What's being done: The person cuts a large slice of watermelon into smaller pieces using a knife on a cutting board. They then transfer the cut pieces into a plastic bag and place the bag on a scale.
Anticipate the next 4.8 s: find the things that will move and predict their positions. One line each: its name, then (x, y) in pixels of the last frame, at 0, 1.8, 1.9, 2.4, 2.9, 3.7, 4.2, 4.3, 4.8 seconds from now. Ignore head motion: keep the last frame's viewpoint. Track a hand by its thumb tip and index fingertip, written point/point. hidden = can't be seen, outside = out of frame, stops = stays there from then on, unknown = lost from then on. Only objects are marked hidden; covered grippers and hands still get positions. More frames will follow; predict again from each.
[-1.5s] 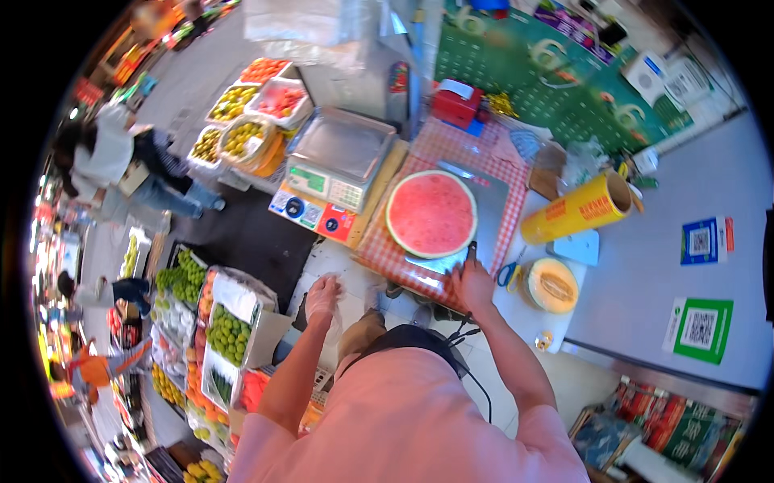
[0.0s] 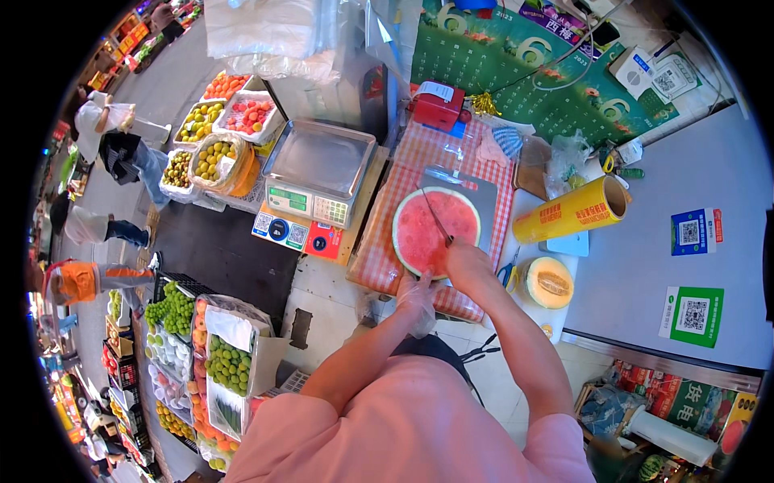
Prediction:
kitchen knife: (438, 223) (452, 242) (456, 247) (475, 249) (451, 261) (431, 254) (432, 245) (424, 255) (405, 274)
watermelon wedge: (435, 232) (447, 232) (445, 234) (419, 248) (420, 236) (416, 240) (397, 249) stops
left hand: (429, 264)/(426, 256) (424, 191)/(421, 204) (419, 193)/(417, 204) (408, 244)/(386, 231) (404, 267)/(387, 238) (390, 270)/(382, 237) (387, 272)/(378, 248) (393, 274)/(380, 250) (395, 278)/(380, 255)
right hand: (455, 261)/(459, 248) (459, 284)/(465, 283) (462, 284)/(468, 285) (478, 283)/(485, 285) (464, 292)/(475, 288) (443, 277)/(451, 275) (439, 275)/(449, 278) (431, 281)/(442, 285) (405, 293)/(416, 294)

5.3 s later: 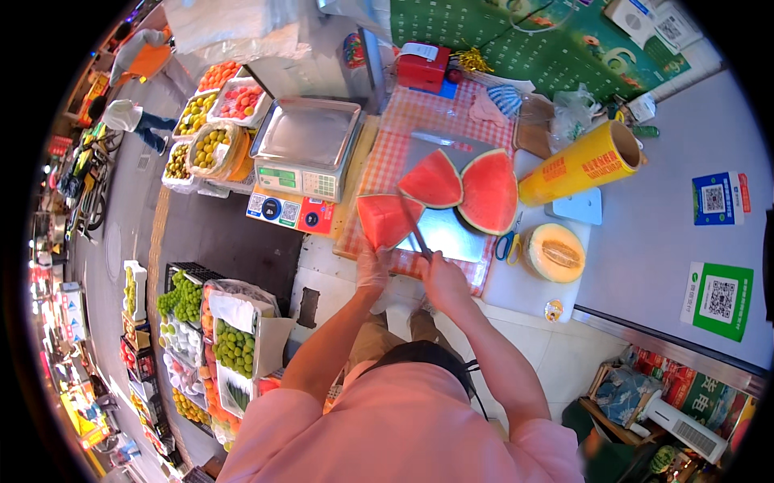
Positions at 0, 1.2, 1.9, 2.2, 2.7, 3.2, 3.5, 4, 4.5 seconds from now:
kitchen knife: (414, 227) (413, 256) (430, 225) (404, 225) (397, 265) (398, 221) (532, 147) (421, 221) (402, 252)
left hand: (385, 246)/(375, 229) (389, 246)/(361, 220) (382, 249)/(372, 231) (383, 249)/(378, 239) (383, 245)/(374, 232) (381, 252)/(365, 229) stops
right hand: (422, 264)/(435, 265) (427, 276)/(428, 280) (442, 264)/(449, 264) (411, 256)/(423, 257) (407, 292)/(417, 290) (433, 247)/(437, 234) (511, 183)/(506, 185) (429, 251)/(440, 253) (407, 274)/(416, 272)

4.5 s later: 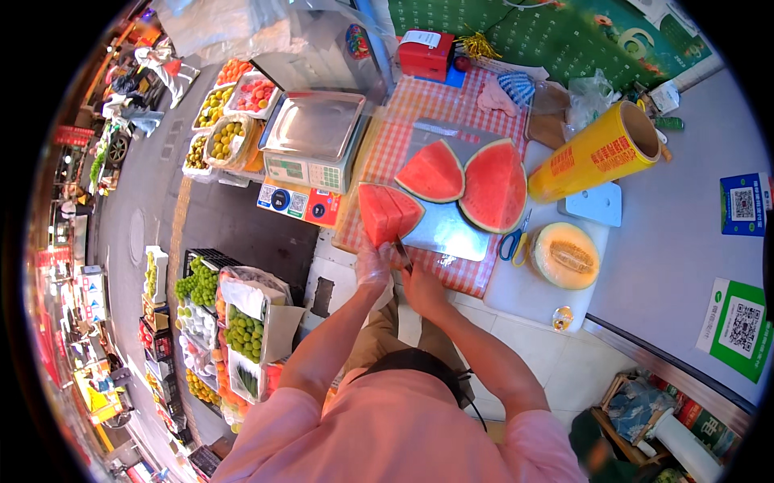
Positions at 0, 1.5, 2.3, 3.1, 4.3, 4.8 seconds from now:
kitchen knife: (400, 248) (404, 247) (400, 219) (387, 234) (399, 256) (424, 217)
left hand: (384, 246)/(365, 224) (383, 240)/(349, 218) (378, 241)/(367, 224) stops
right hand: (403, 271)/(415, 270) (416, 268)/(422, 278) (401, 241)/(413, 240) (386, 252)/(398, 246) (403, 281)/(414, 278) (432, 240)/(440, 243)

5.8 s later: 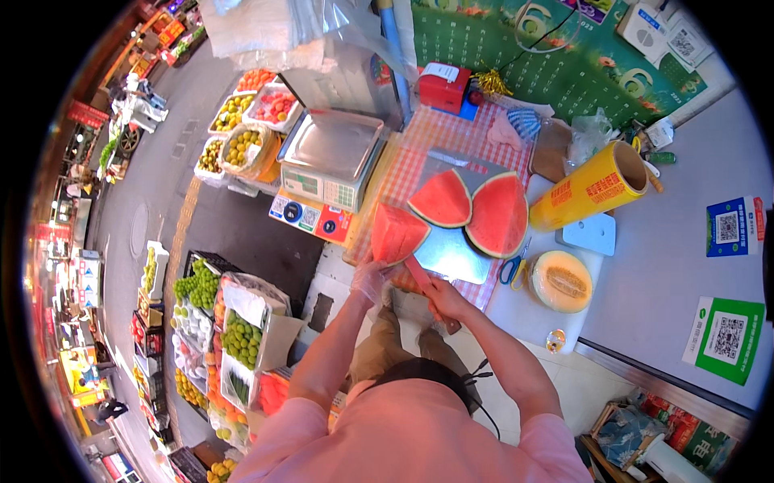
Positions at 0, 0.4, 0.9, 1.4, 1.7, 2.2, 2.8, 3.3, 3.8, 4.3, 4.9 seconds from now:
kitchen knife: (420, 275) (407, 221) (415, 162) (396, 166) (472, 190) (479, 249) (484, 250) (473, 218) (442, 218) (420, 241) (435, 228)
watermelon wedge: (397, 234) (396, 174) (422, 125) (398, 120) (380, 140) (350, 367) hidden hidden hidden hidden hidden
watermelon wedge: (443, 199) (443, 199) (443, 199) (443, 199) (443, 199) (443, 199) (443, 199) (443, 199) (423, 220) stops
left hand: (385, 262)/(384, 243) (375, 197)/(380, 182) (409, 128)/(404, 128) (377, 127)/(383, 122) (354, 159)/(357, 151) (353, 388)/(347, 381) (367, 440)/(367, 438) (385, 236)/(383, 226) (410, 244)/(398, 216) (408, 249)/(399, 231) (406, 245)/(394, 222)
right hand: (423, 284)/(423, 294) (412, 235)/(409, 247) (418, 163)/(407, 172) (412, 181)/(399, 193) (486, 207)/(471, 221) (497, 249)/(481, 260) (494, 261)/(489, 269) (478, 244)/(486, 237) (442, 254)/(450, 253) (414, 260)/(424, 263) (432, 258)/(440, 261)

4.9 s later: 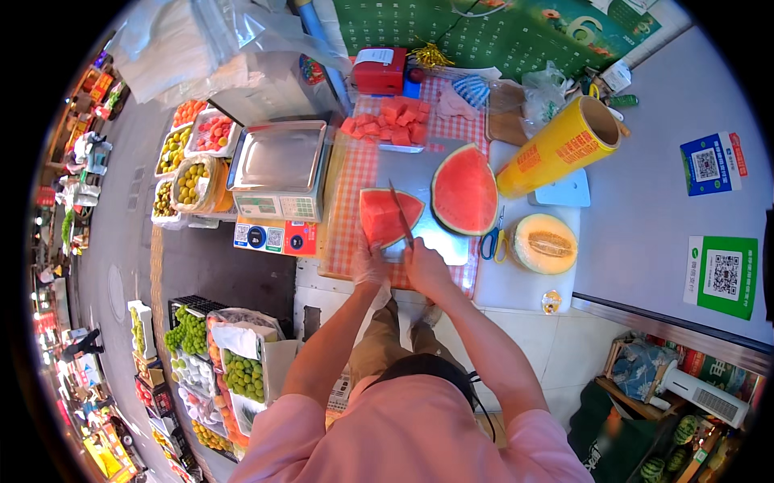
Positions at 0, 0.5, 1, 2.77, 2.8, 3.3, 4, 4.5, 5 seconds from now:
kitchen knife: (403, 220) (431, 235) (410, 250) (384, 248) (384, 248) (411, 226) (435, 248) (412, 244) (457, 264)
right hand: (407, 251)/(416, 252) (436, 272)/(441, 270) (413, 265)/(414, 272) (385, 260)/(394, 264) (385, 264)/(395, 268) (417, 256)/(426, 261) (443, 278)/(448, 283) (410, 259)/(414, 269) (465, 285)/(464, 295)

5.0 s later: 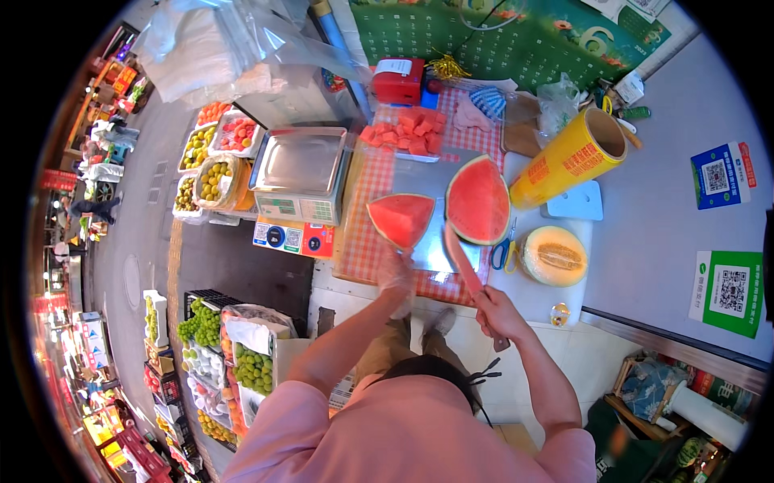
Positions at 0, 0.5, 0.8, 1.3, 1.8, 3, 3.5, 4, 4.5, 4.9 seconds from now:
kitchen knife: (467, 273) (420, 211) (423, 211) (413, 208) (413, 258) (426, 272) (453, 238) (429, 262) (428, 264) (395, 197)
watermelon wedge: (403, 220) (403, 220) (404, 218) (407, 217) (409, 219) (411, 219) (409, 221) (410, 222) (410, 219) (385, 138)
left hand: (400, 249)/(385, 230) (405, 248)/(389, 237) (418, 241)/(388, 231) (407, 247)/(392, 237) (405, 249)/(390, 235) (402, 249)/(385, 229) (398, 250)/(385, 228) (401, 249)/(387, 224) (398, 246)/(399, 228) (366, 158)/(368, 143)
right hand: (473, 293)/(472, 303) (421, 239)/(432, 241) (428, 240)/(437, 242) (417, 237)/(427, 240) (415, 273)/(424, 273) (435, 294)/(439, 302) (456, 257)/(458, 262) (433, 276)/(434, 285) (431, 275)/(430, 287) (393, 196)/(389, 210)

